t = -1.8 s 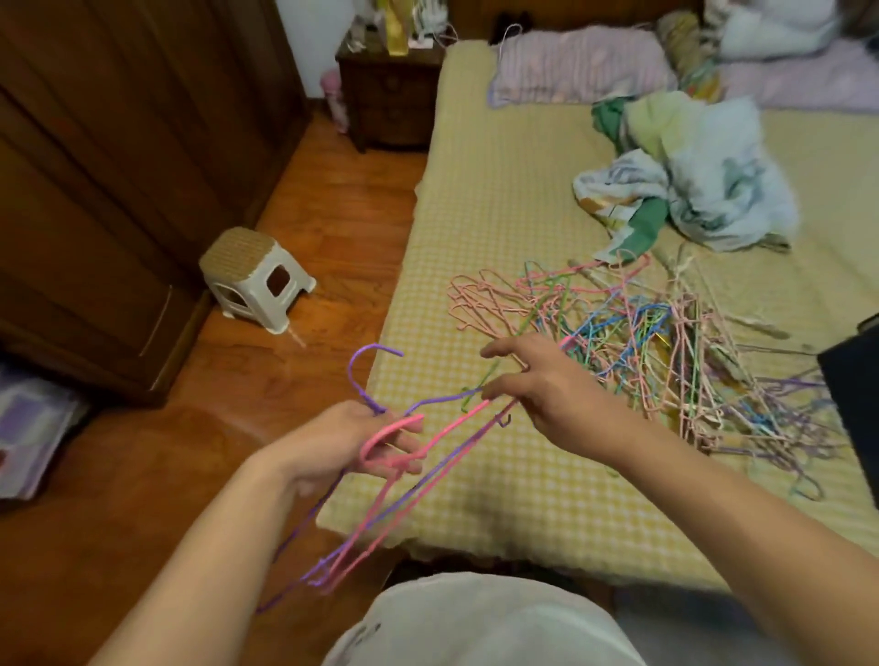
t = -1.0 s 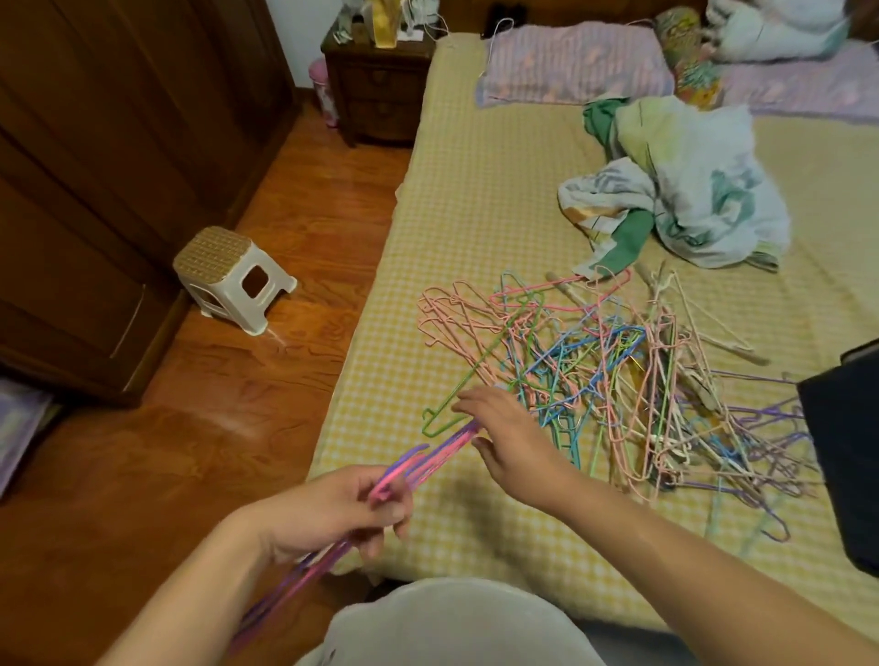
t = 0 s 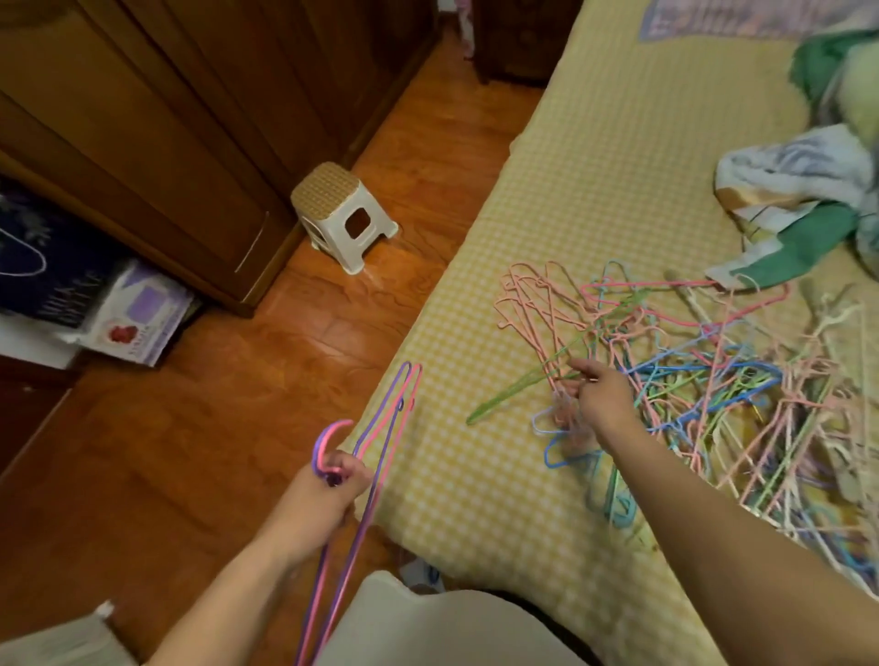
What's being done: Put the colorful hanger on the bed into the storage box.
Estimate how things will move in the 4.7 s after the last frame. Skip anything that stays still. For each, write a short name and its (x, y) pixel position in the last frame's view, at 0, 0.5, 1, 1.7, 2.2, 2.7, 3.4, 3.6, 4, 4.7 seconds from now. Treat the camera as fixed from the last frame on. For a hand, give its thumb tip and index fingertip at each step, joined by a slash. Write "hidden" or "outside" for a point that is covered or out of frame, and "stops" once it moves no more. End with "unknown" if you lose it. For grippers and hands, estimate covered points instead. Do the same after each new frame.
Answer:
bunch of colorful hangers: (354, 488) (287, 440) (270, 370) (320, 446) (398, 484) (403, 497) (416, 503) (417, 513) (415, 513) (362, 479)
green hanger: (556, 364) (496, 337) (473, 412) (366, 444) (413, 485) (401, 498) (404, 507) (405, 516) (405, 516) (364, 476)
pale blue hanger: hidden hidden hidden hidden (634, 400) (634, 400) (634, 400) (627, 400) (614, 403) (541, 354)
left hand: (367, 475)/(362, 487) (309, 421)/(299, 429) (279, 341)/(286, 332) (358, 383)/(374, 358) (426, 469)/(429, 468) (436, 498)/(411, 515) (443, 501)/(412, 531) (444, 509)/(418, 539) (443, 506)/(418, 538) (388, 471)/(381, 497)
right hand: (583, 393)/(569, 372) (519, 309)/(538, 311) (452, 320)/(472, 333) (354, 332)/(339, 361) (541, 485)/(534, 496) (606, 450)/(606, 451) (647, 440)/(661, 429) (659, 466)/(664, 470) (659, 465)/(678, 447) (582, 421)/(592, 408)

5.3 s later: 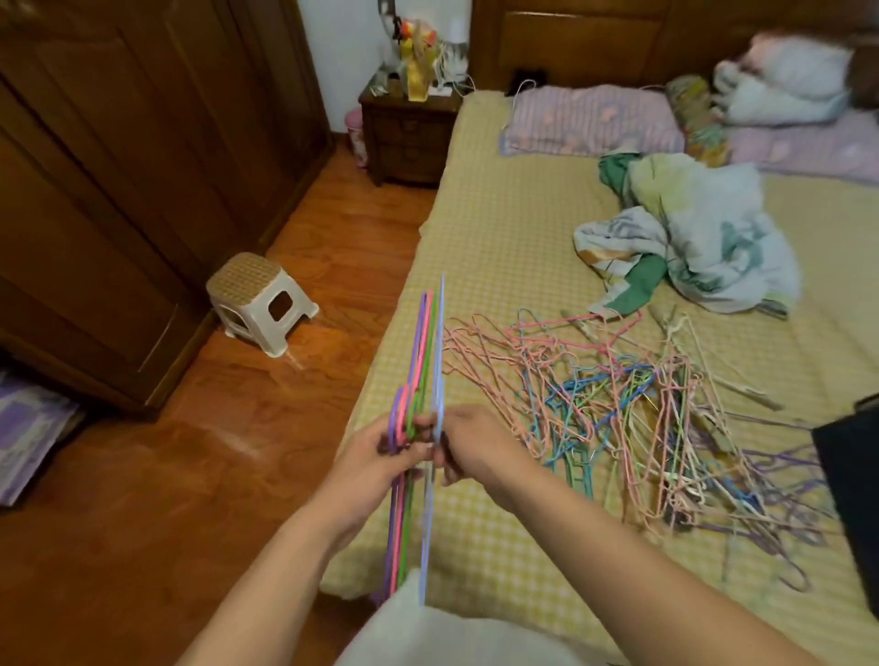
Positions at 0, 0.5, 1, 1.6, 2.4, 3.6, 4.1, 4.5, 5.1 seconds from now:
bunch of colorful hangers: (405, 439) (418, 486) (481, 463) (545, 471) (499, 428) (568, 443) (578, 471) (597, 508) (595, 501)
green hanger: (416, 439) (421, 501) (484, 464) (550, 477) (509, 437) (566, 444) (579, 471) (587, 474) (600, 477)
pale blue hanger: (435, 433) (433, 482) (506, 467) (587, 462) (531, 440) (614, 442) (622, 469) (640, 501) (631, 497)
pale pink hanger: hidden hidden (630, 424) (630, 424) (637, 386) (550, 467) (574, 482) (593, 517) (589, 510)
pale pink hanger: hidden hidden hidden hidden hidden hidden (811, 494) (811, 494) (829, 497)
left hand: (432, 449)/(434, 427) (443, 468)/(470, 428) (509, 444)/(514, 429) (551, 466)/(551, 463) (505, 411)/(505, 420) (588, 448)/(606, 423) (596, 508)/(595, 493) (624, 533)/(610, 536) (609, 526)/(611, 528)
right hand: (437, 422)/(418, 437) (452, 436)/(448, 420) (602, 518)/(590, 515) (648, 452)/(645, 456) (713, 422)/(698, 409) (653, 419)/(632, 397) (675, 518)/(661, 492) (743, 531)/(732, 536) (770, 503)/(757, 498)

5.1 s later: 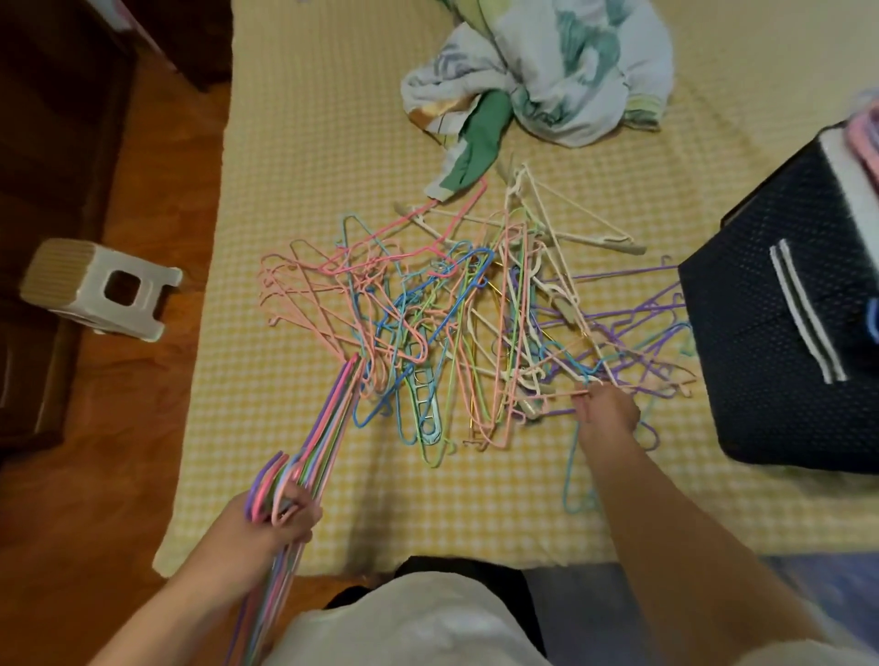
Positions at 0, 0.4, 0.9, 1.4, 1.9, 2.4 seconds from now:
bunch of colorful hangers: (293, 494) (270, 478) (10, 397) (32, 429) (130, 426) (239, 438)
green hanger: (258, 482) (277, 477) (38, 403) (50, 426) (131, 447) (240, 461)
pale blue hanger: (299, 494) (273, 480) (19, 428) (29, 452) (145, 446) (251, 461)
pale pink hanger: (306, 497) (289, 479) (105, 396) (87, 422) (185, 420) (277, 445)
pale pink hanger: (604, 387) (548, 403) outside outside outside (165, 415)
left hand: (318, 514)/(309, 522) (298, 483)/(284, 497) outside (32, 357)/(57, 283) (99, 328)/(98, 280) (224, 347)/(213, 322)
right hand: (585, 388)/(575, 383) (541, 397)/(546, 379) (252, 334)/(202, 320) (246, 355)/(186, 337) (129, 409)/(165, 421) (269, 364)/(278, 391)

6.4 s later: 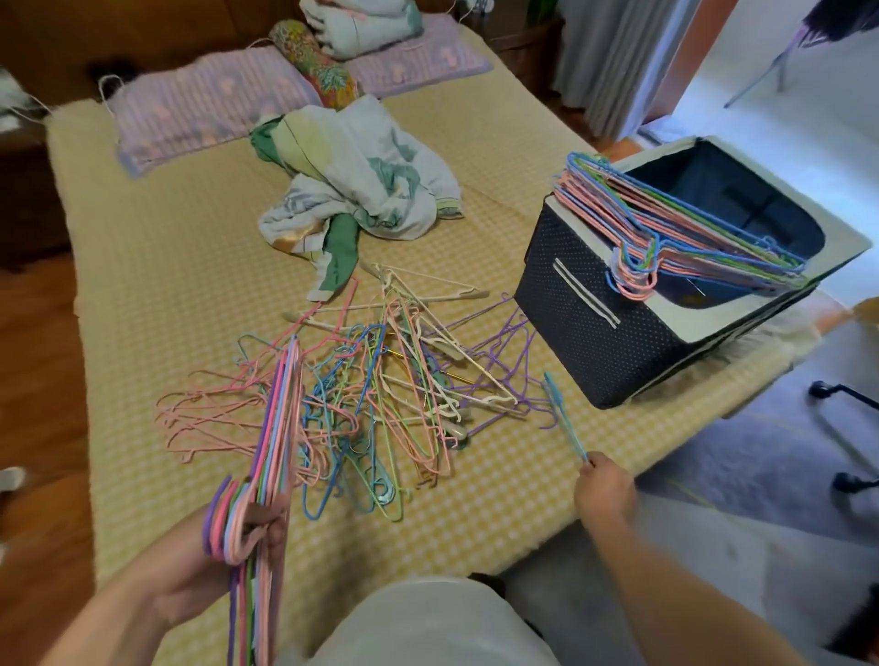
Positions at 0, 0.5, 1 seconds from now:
teal hanger: (564, 419) (559, 418) (553, 384)
right hand: (590, 468)/(584, 465) (578, 478)/(577, 466) (571, 395)/(572, 398)

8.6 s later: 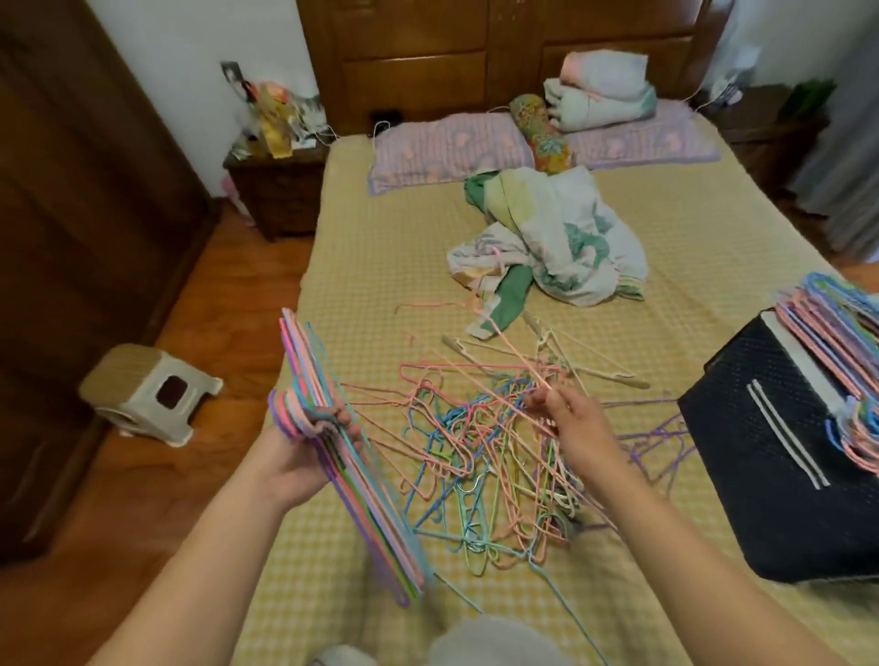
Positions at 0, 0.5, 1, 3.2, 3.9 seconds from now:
bunch of colorful hangers: (343, 453) (220, 488) (280, 510) (365, 479) (361, 492)
teal hanger: (364, 446) (248, 481) (315, 479) hidden hidden
salmon pink hanger: (488, 336) (384, 467) (306, 531) (397, 481) (388, 495)
turquoise hanger: (522, 584) (522, 584) (522, 584) (518, 517) (418, 448)
left hand: (339, 408)/(343, 410) (246, 462)/(253, 460) (254, 482)/(266, 485) (356, 442)/(366, 416) (365, 432)/(395, 430)
right hand: (549, 394)/(529, 405) (471, 414)/(468, 426) (377, 400)/(373, 413) (587, 526)/(579, 519) (382, 373)/(372, 387)

